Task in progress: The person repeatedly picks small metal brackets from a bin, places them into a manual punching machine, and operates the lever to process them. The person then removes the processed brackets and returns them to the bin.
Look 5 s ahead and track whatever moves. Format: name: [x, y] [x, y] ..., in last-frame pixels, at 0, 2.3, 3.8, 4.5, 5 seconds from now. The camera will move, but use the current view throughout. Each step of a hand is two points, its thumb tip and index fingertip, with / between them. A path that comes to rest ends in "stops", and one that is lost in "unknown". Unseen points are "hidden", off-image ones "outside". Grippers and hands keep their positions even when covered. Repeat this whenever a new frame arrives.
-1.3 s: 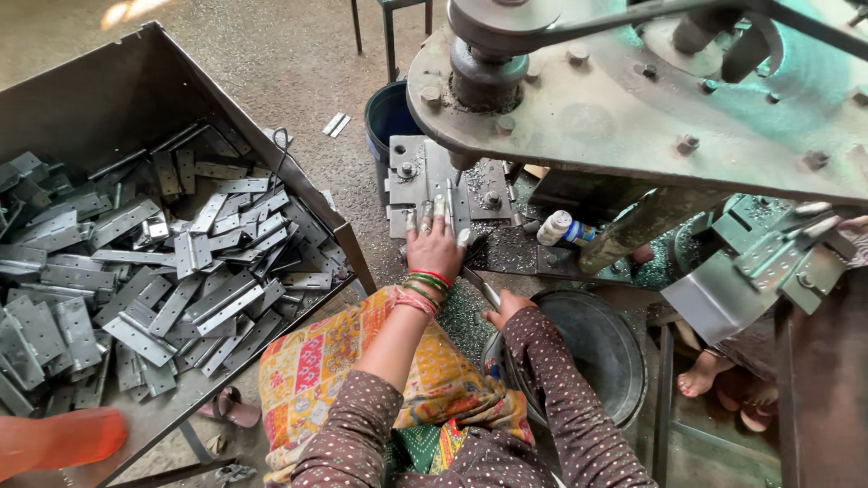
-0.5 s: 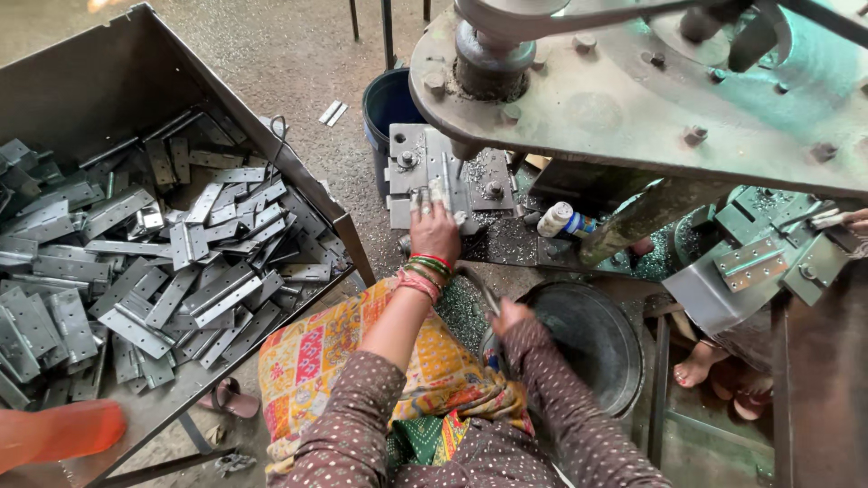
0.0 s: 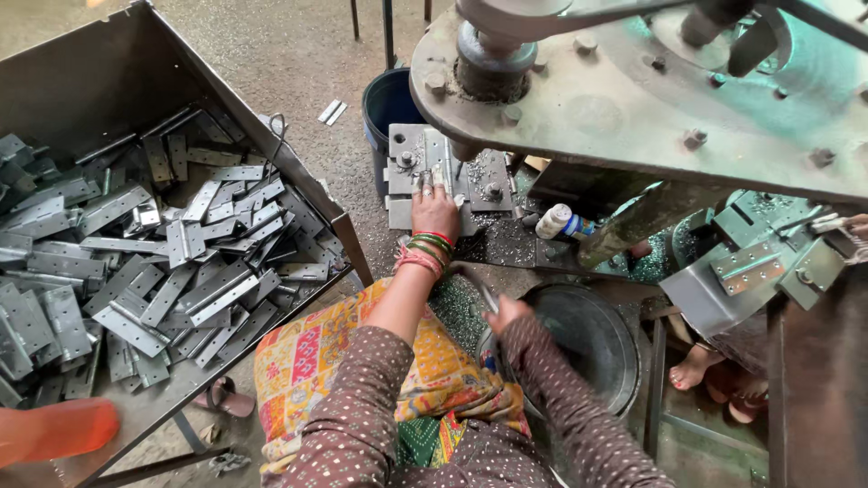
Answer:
metal machine lever handle: [488, 296] [533, 275] [494, 279] [496, 300] [495, 301]
steel hinge bracket: [221, 294] [238, 286] [452, 201] [449, 170] [451, 178]
left hand: [448, 204]/[443, 196] [243, 299]/[230, 282] [458, 236]/[450, 224] [456, 212]/[450, 205] [458, 219]/[453, 213]

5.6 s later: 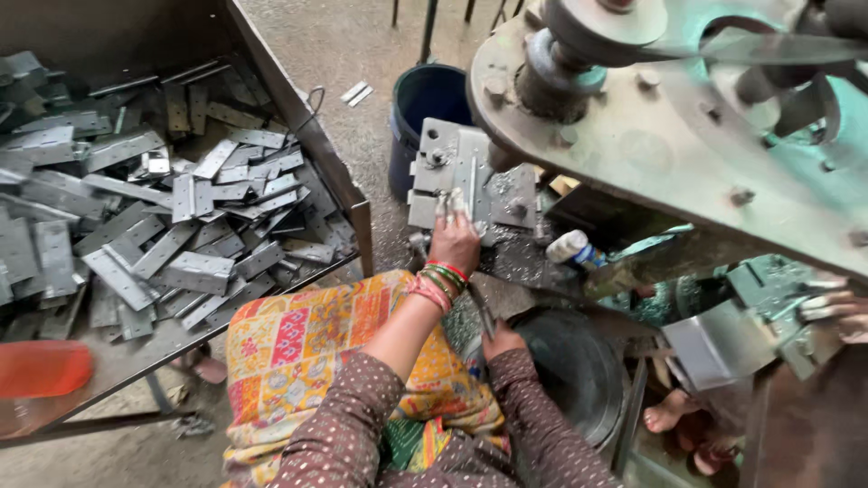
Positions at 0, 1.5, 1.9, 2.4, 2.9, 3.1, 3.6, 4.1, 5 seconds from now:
metal machine lever handle: [486, 314] [490, 297] [487, 295] [485, 294] [479, 314] [480, 316] [483, 315] [483, 313] [518, 292]
steel hinge bracket: [469, 183] [471, 222] [489, 220] [449, 210] [469, 203] [469, 203] [468, 184] [472, 163] [473, 158]
left hand: [470, 231]/[462, 224] [463, 258]/[460, 242] [476, 231]/[473, 222] [438, 231]/[423, 204] [470, 236]/[458, 216] [467, 245]/[457, 227] [465, 221]/[456, 208] [470, 210]/[466, 203] [413, 238]/[411, 221]
right hand: [479, 329]/[493, 322] [499, 293]/[516, 285] [499, 291]/[515, 283] [498, 297]/[509, 290] [479, 324]/[498, 309] [472, 330]/[489, 318] [477, 333]/[493, 327] [476, 328]/[494, 322] [508, 313]/[529, 307]

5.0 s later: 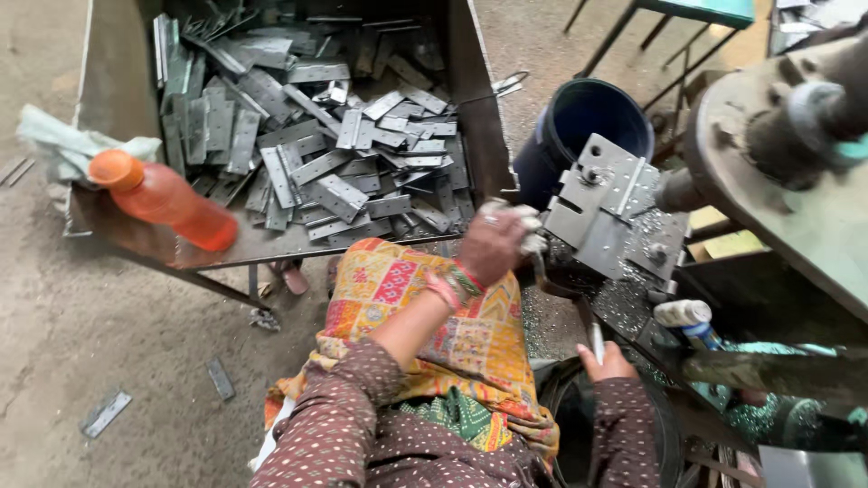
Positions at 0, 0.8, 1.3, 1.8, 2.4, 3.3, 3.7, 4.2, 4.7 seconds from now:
metal machine lever handle: [594, 333] [609, 340] [587, 333] [562, 321] [563, 317] [551, 337] [554, 336] [556, 330] [559, 326]
steel hinge bracket: [339, 198] [347, 196] [361, 199] [587, 248] [603, 229] [610, 210] [617, 199] [618, 197] [618, 186]
left hand: [524, 239]/[529, 223] [378, 193]/[359, 173] [329, 191]/[324, 181] [539, 255]/[540, 233] [569, 261]/[565, 245] [571, 248]/[568, 238] [581, 233]/[578, 225] [576, 236]/[571, 233] [578, 219]/[573, 216]
right hand: [575, 349]/[599, 352] [592, 356]/[614, 366] [570, 351]/[593, 353] [547, 339]/[571, 345] [548, 336]/[574, 341] [537, 352]/[555, 354] [545, 347]/[562, 353] stops

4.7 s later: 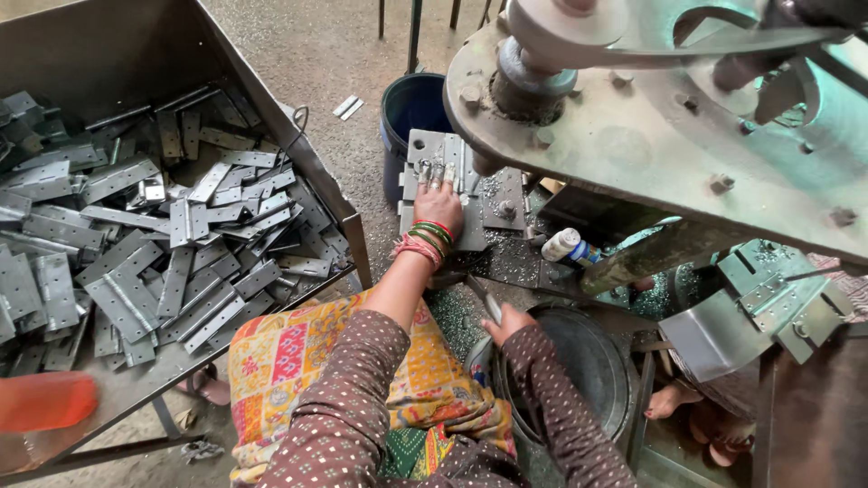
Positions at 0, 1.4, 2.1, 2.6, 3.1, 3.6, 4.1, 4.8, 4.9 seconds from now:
metal machine lever handle: [488, 301] [485, 294] [484, 317] [483, 319] [483, 315] [487, 308] [500, 294] [497, 310] [508, 303]
steel hinge bracket: [458, 165] [455, 208] [460, 207] [458, 191] [460, 179] [459, 163] stops
left hand: [453, 202]/[449, 202] [448, 223]/[441, 205] [467, 241]/[454, 224] [457, 218]/[450, 210] [462, 214]/[457, 210] [457, 205]/[454, 203] [466, 198]/[460, 185] [461, 219]/[460, 201] [434, 228]/[430, 211]
right hand: [485, 325]/[503, 320] [480, 316]/[503, 309] [482, 337]/[497, 329] [481, 332]/[496, 330] [482, 330]/[500, 324] [484, 329]/[502, 321] [495, 322]/[517, 308] [491, 332]/[507, 322] [500, 326]/[519, 315]

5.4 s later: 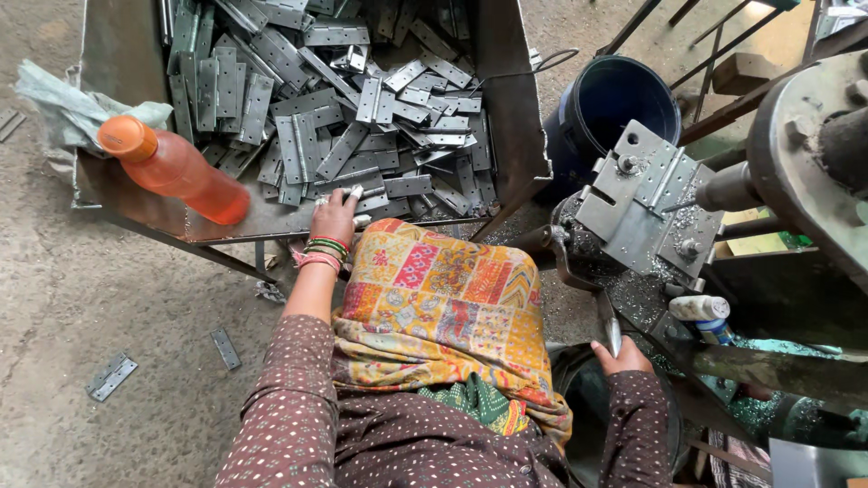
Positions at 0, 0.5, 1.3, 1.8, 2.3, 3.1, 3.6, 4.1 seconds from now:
metal machine lever handle: [609, 325] [601, 322] [570, 312] [558, 319] [558, 322] [565, 316] [556, 323] [556, 324]
steel hinge bracket: [347, 190] [360, 186] [620, 243] [628, 221] [629, 220] [633, 204] [632, 202] [646, 185]
left hand: [359, 216]/[360, 185] [360, 194]/[364, 183] [585, 276]/[581, 240] [589, 243]/[587, 223] [588, 244]/[588, 224] [595, 228]/[592, 210] [589, 226]/[587, 219] [601, 218]/[602, 204]
right hand: [593, 345]/[616, 348] [581, 339]/[603, 338] [548, 330]/[575, 335] [544, 334]/[561, 341] [548, 331]/[565, 335] [551, 329]/[571, 336] [539, 332]/[559, 333] [541, 339]/[558, 340]

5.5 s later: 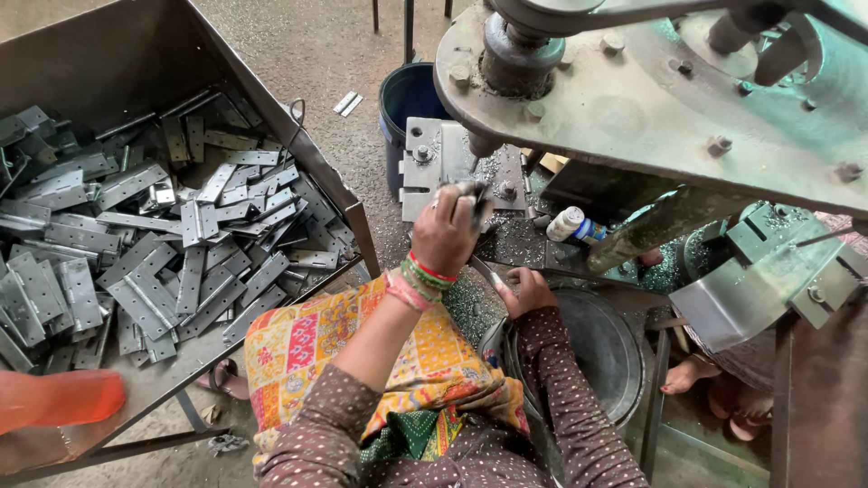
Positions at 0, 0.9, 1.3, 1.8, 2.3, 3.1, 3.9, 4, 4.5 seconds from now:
metal machine lever handle: [494, 279] [496, 285] [496, 295] [493, 301] [494, 297] [496, 286] [536, 272] [540, 272] [549, 271]
steel hinge bracket: [471, 201] [465, 196] [465, 194] [461, 178] [463, 161] [459, 150] [488, 141] stops
left hand: [482, 208]/[469, 198] [470, 222]/[458, 209] [464, 226]/[456, 213] [459, 216]/[453, 204] [465, 210]/[461, 204] [457, 198]/[452, 194] [279, 279]/[259, 260] [271, 295]/[238, 269] [245, 283]/[241, 271]
right hand: [498, 284]/[512, 275] [495, 302]/[510, 291] [489, 316]/[509, 299] [492, 322]/[509, 304] [489, 317]/[506, 308] [490, 312]/[509, 300] [534, 298]/[555, 284] [537, 298]/[558, 285] [546, 294]/[565, 280]

